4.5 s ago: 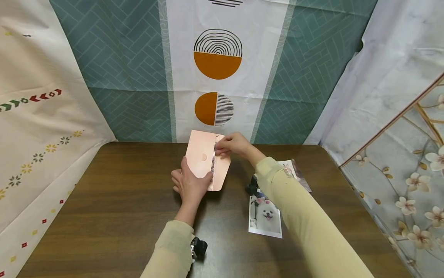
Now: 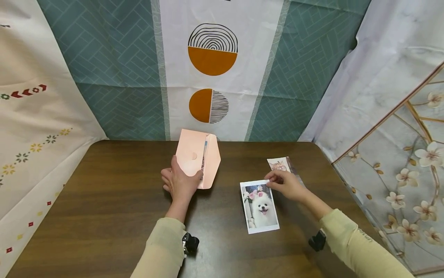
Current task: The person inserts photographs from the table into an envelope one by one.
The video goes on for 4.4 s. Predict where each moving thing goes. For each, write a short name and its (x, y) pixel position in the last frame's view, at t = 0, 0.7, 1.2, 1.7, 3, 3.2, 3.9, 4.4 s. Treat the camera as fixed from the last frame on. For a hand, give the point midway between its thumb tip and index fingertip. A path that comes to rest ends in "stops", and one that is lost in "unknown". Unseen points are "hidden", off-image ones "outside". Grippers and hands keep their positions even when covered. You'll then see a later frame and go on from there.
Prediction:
white dog photograph: (259, 206) (237, 171) (228, 163) (224, 162) (224, 157) (224, 156) (219, 158) (217, 158)
left hand: (186, 164) (189, 163) (191, 163) (192, 163) (193, 163) stops
right hand: (265, 183) (251, 153) (241, 146) (236, 145) (233, 140) (232, 139) (224, 142) (221, 142)

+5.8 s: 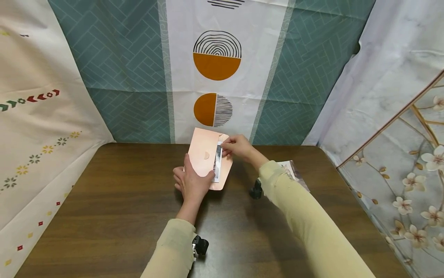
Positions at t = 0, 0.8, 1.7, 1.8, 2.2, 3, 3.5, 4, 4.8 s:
right hand: (219, 147) (220, 145) (218, 143) (218, 145) (218, 146) (217, 153) (217, 152) (218, 156) (247, 145)

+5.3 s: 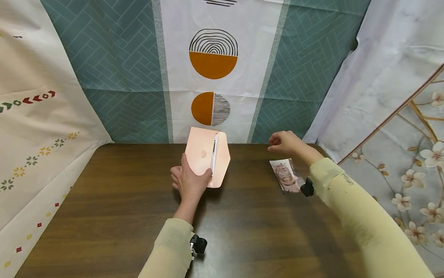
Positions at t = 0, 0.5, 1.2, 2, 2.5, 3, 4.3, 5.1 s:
ginger cat photograph: (287, 176) (287, 176) (287, 176) (287, 174) (286, 173) (281, 172) (255, 161) (234, 165)
right hand: (267, 146) (281, 151) (287, 158) (287, 162) (289, 163) (289, 162) (263, 144) (238, 147)

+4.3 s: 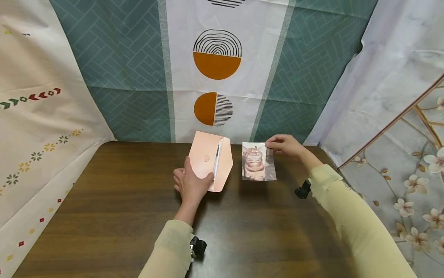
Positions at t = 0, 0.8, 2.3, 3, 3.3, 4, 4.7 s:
ginger cat photograph: (258, 161) (235, 166) (228, 160) (225, 161) stops
right hand: (265, 145) (240, 148) (232, 143) (226, 144) (230, 147) (227, 147) (223, 146)

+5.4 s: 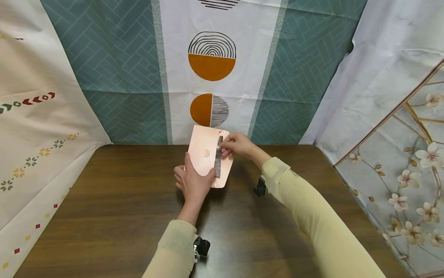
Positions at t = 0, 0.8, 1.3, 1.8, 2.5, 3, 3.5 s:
pink envelope: (209, 156) (209, 155) (207, 154) (207, 156) (207, 161) (206, 166) (204, 170)
ginger cat photograph: (219, 158) (217, 158) (215, 156) (215, 157) (214, 162) (212, 168) (210, 171)
left hand: (198, 161) (199, 160) (197, 160) (197, 161) (197, 166) (195, 171) (193, 173)
right hand: (219, 146) (217, 153) (215, 154) (215, 155) (233, 152) (250, 158) (256, 162)

